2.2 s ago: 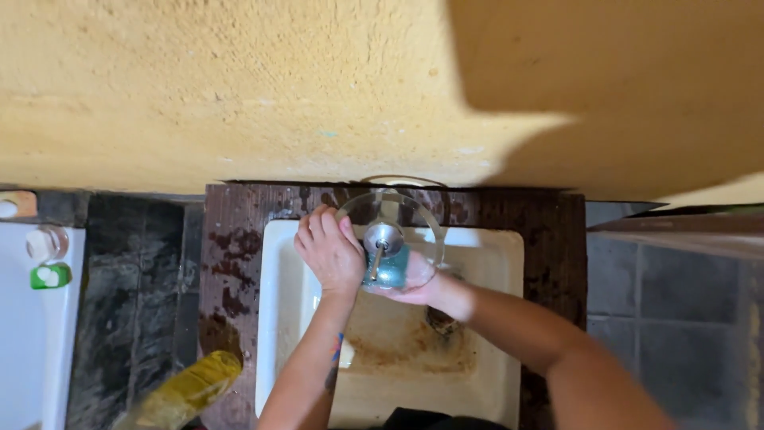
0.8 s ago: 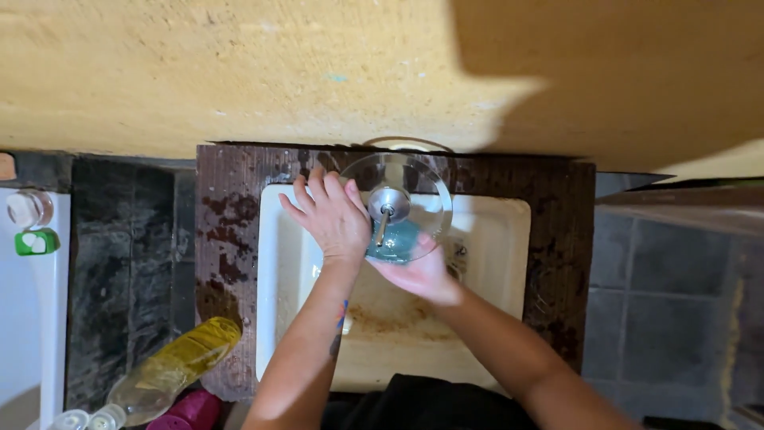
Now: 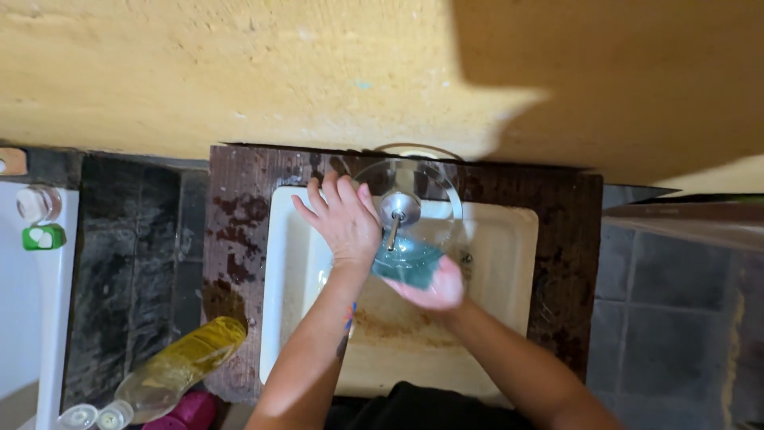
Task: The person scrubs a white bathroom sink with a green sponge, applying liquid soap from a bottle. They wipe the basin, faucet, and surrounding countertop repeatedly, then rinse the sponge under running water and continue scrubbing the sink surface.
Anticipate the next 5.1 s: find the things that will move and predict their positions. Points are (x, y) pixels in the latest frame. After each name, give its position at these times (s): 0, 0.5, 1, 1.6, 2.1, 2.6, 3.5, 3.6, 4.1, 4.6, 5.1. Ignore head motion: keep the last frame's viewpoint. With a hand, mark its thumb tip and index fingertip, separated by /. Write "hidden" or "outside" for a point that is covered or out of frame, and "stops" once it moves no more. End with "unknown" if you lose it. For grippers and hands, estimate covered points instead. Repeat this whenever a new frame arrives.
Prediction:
green scouring sponge: (407, 260) (434, 212) (435, 211) (435, 210) (414, 302) (391, 286) (389, 264) (392, 243) (390, 239) (388, 250) (390, 238)
left hand: (364, 183)/(348, 179) (351, 187)/(347, 183) (289, 210)/(311, 200) (334, 204)/(359, 208) (372, 281)/(380, 277) (367, 278)/(368, 265) (370, 280)/(381, 261) (371, 268)/(383, 250) (368, 267)/(382, 247) (368, 273)/(382, 253) (366, 268)/(382, 247)
right hand: (427, 242)/(394, 240) (439, 206)/(433, 205) (350, 214)/(352, 209) (414, 208)/(430, 206) (409, 293)/(416, 285) (399, 278)/(406, 271) (391, 279)/(387, 261) (392, 267)/(390, 250) (398, 263)/(390, 245) (397, 270)/(388, 250) (394, 262)/(388, 243)

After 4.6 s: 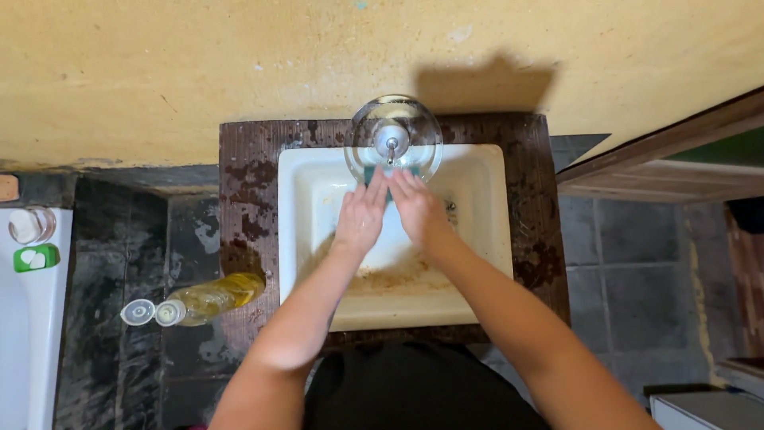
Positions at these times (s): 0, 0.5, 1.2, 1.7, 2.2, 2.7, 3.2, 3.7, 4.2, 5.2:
right hand: (400, 195)/(390, 180) (396, 189)/(389, 174) (396, 192)/(390, 178) (394, 192)/(388, 181) (393, 190)/(388, 177) (396, 196)/(390, 184) (394, 186)/(390, 174) (392, 201)/(385, 188) (383, 189)/(378, 175) (393, 185)/(389, 174)

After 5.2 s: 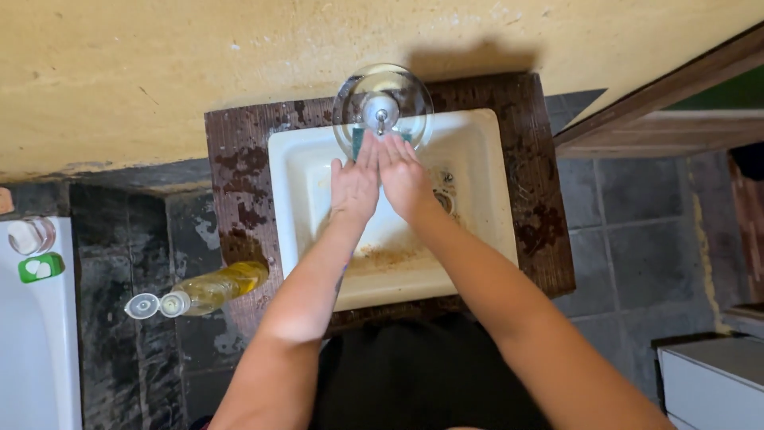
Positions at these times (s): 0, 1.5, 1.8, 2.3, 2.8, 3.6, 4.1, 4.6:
green scouring sponge: (381, 141) (396, 148) (396, 140) (393, 158) (384, 138) (400, 214) (396, 173) (389, 180)
left hand: (367, 173)/(375, 142) (386, 187)/(390, 148) (385, 181)/(388, 143) (378, 192)/(386, 155) (366, 174)/(377, 142) (385, 221)/(385, 223) (382, 177)/(374, 170) (344, 123)/(330, 120)
right hand: (385, 159)/(379, 148) (399, 162)/(394, 151) (397, 156)/(394, 141) (397, 172)/(392, 160) (387, 158)/(382, 149) (410, 209)/(412, 202) (405, 166)/(415, 174) (394, 189)/(395, 189)

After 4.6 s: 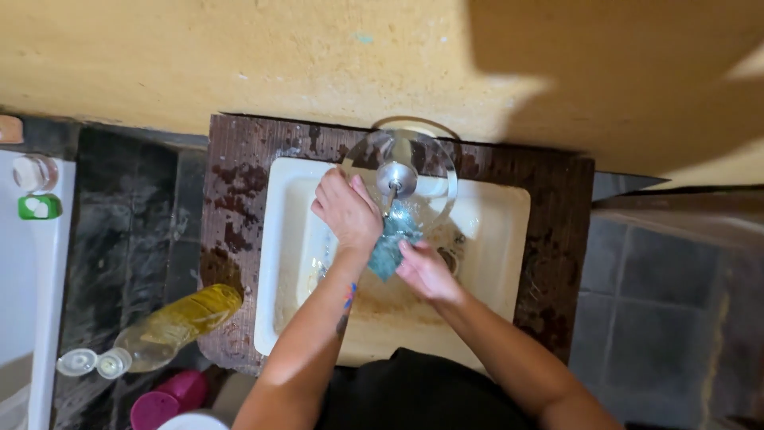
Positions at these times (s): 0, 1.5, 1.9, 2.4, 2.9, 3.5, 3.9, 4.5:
green scouring sponge: (393, 244) (385, 252) (400, 251) (385, 251) (413, 256) (398, 234) (417, 224) (416, 219)
left hand: (356, 179)/(343, 170) (356, 181)/(342, 174) (356, 180)/(346, 178) (356, 179)/(345, 176) (354, 180)/(344, 174) (371, 267)/(377, 236) (380, 238)/(390, 220) (373, 234)/(384, 215)
right hand: (395, 256)/(396, 256) (394, 235)/(399, 244) (399, 242)/(410, 251) (379, 235)/(387, 243) (415, 249)/(422, 260) (386, 245)/(381, 237) (400, 237)/(403, 219) (391, 234)/(387, 213)

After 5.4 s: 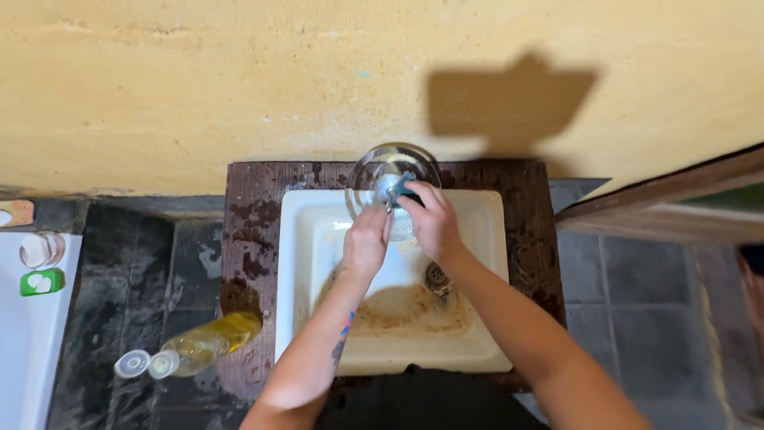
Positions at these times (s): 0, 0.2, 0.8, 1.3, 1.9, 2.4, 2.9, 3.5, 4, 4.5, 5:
green scouring sponge: (405, 189) (399, 188) (399, 185) (394, 188) (389, 191) (386, 211) (384, 231) (388, 174) (388, 194) (405, 204) (408, 181)
left hand: (393, 215)/(387, 219) (388, 216)/(386, 220) (394, 211)/(393, 211) (392, 213)/(391, 211) (386, 203)/(385, 200) (391, 191)/(391, 200) (399, 189)/(387, 199) (397, 214)/(395, 218) (392, 214)/(392, 216) (401, 200)/(393, 204) (395, 186)/(394, 191)
right hand: (406, 201)/(398, 198) (403, 198)/(396, 198) (399, 195)/(394, 197) (386, 189)/(393, 193) (395, 195)/(391, 193) (385, 206)/(386, 202) (389, 204)/(387, 197) (396, 178)/(392, 179) (396, 203)/(392, 199) (404, 218)/(401, 212) (396, 199)/(396, 201)

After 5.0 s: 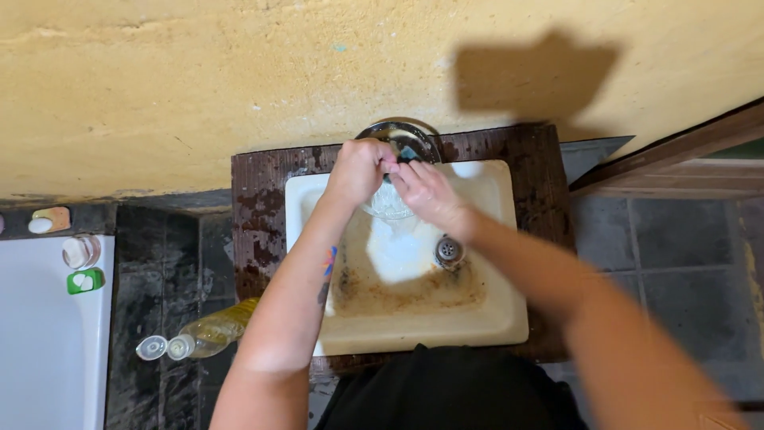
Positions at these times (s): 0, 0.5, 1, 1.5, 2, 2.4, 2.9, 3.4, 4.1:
green scouring sponge: (407, 156) (387, 178) (389, 189) (418, 184) (424, 133) (363, 191) (392, 161) (388, 165) (393, 171)
left hand: (393, 163)/(393, 168) (392, 164)/(397, 165) (391, 165)/(397, 166) (393, 191)/(388, 200) (357, 228)/(333, 205) (344, 314)/(333, 298) (397, 188)/(393, 184) (392, 188)/(395, 199) (391, 188)/(394, 193)
right hand: (396, 176)/(397, 178) (389, 178)/(385, 173) (387, 182)/(382, 173) (413, 202)/(409, 192) (404, 182)/(395, 154) (388, 211)/(353, 197) (394, 173)/(387, 173) (393, 174)/(395, 176) (396, 177)/(390, 170)

